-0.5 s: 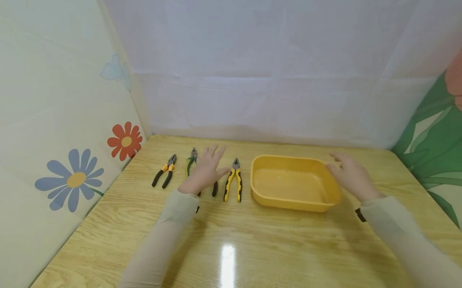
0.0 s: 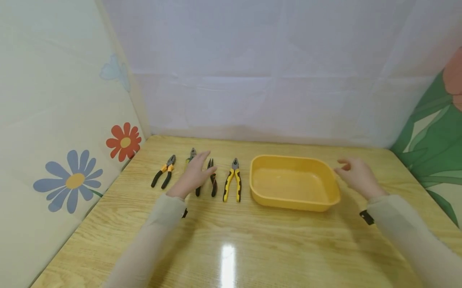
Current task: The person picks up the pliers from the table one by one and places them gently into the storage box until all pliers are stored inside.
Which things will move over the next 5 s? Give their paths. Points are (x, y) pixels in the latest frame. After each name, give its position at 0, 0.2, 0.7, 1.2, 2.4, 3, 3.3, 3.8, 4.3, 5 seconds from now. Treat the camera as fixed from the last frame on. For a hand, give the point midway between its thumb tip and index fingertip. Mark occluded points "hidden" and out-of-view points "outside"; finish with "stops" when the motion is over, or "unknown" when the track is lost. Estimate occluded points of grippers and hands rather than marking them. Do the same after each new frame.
left hand: (216, 159) (211, 160) (202, 160) (186, 161) (170, 163) (165, 166) (164, 167) (166, 168) (171, 172) (174, 171)
right hand: (343, 164) (343, 167) (342, 172) (339, 175) stops

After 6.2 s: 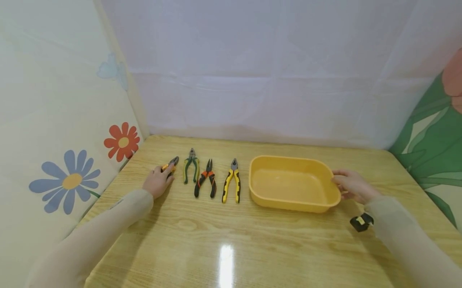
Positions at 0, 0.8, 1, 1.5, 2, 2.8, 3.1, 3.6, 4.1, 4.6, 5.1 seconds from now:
orange and black pliers: (169, 167) (167, 163) (167, 164) (171, 165) (175, 166) (187, 170) (188, 169) (193, 169) (200, 171) (209, 173) (216, 173)
left hand: (175, 170) (173, 166) (172, 167) (176, 169) (180, 171) (192, 176) (194, 176) (198, 176) (204, 177) (213, 180) (221, 180)

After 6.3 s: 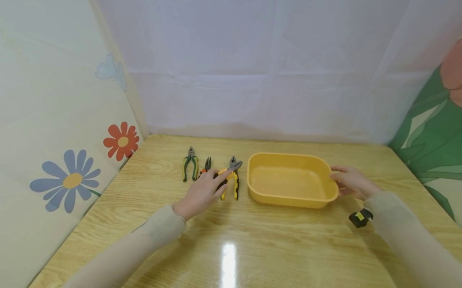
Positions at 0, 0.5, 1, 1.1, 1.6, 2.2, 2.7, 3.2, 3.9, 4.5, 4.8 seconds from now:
orange and black pliers: (228, 171) (235, 171) (242, 171) (244, 171) (249, 171) (260, 171) (268, 170) (276, 170) (285, 172) (288, 178) (288, 183)
left hand: (233, 179) (239, 180) (248, 180) (250, 180) (255, 179) (266, 178) (275, 177) (283, 178) (291, 179) (295, 184) (293, 187)

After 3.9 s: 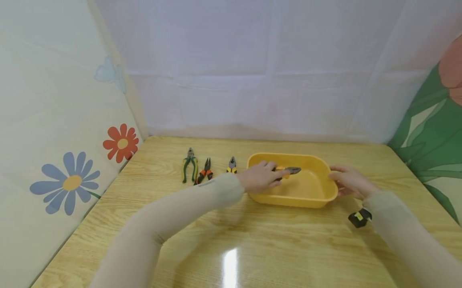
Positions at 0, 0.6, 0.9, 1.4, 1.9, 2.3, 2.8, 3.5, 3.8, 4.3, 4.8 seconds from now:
orange and black pliers: (284, 172) (288, 178) (287, 184) (287, 184) (282, 183) stops
left hand: (291, 180) (294, 184) (293, 187) (292, 188) (286, 181) (278, 175) (269, 175) (255, 173) (248, 174) (237, 173) (228, 173)

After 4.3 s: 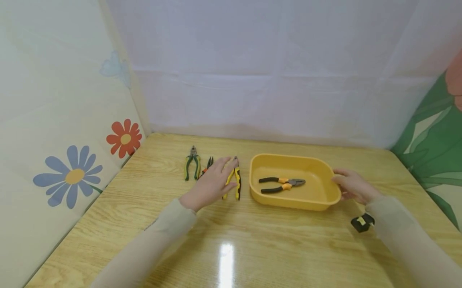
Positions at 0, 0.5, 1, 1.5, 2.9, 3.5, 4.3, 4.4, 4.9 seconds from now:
left hand: (240, 173) (232, 172) (222, 170) (214, 168) (199, 166) stops

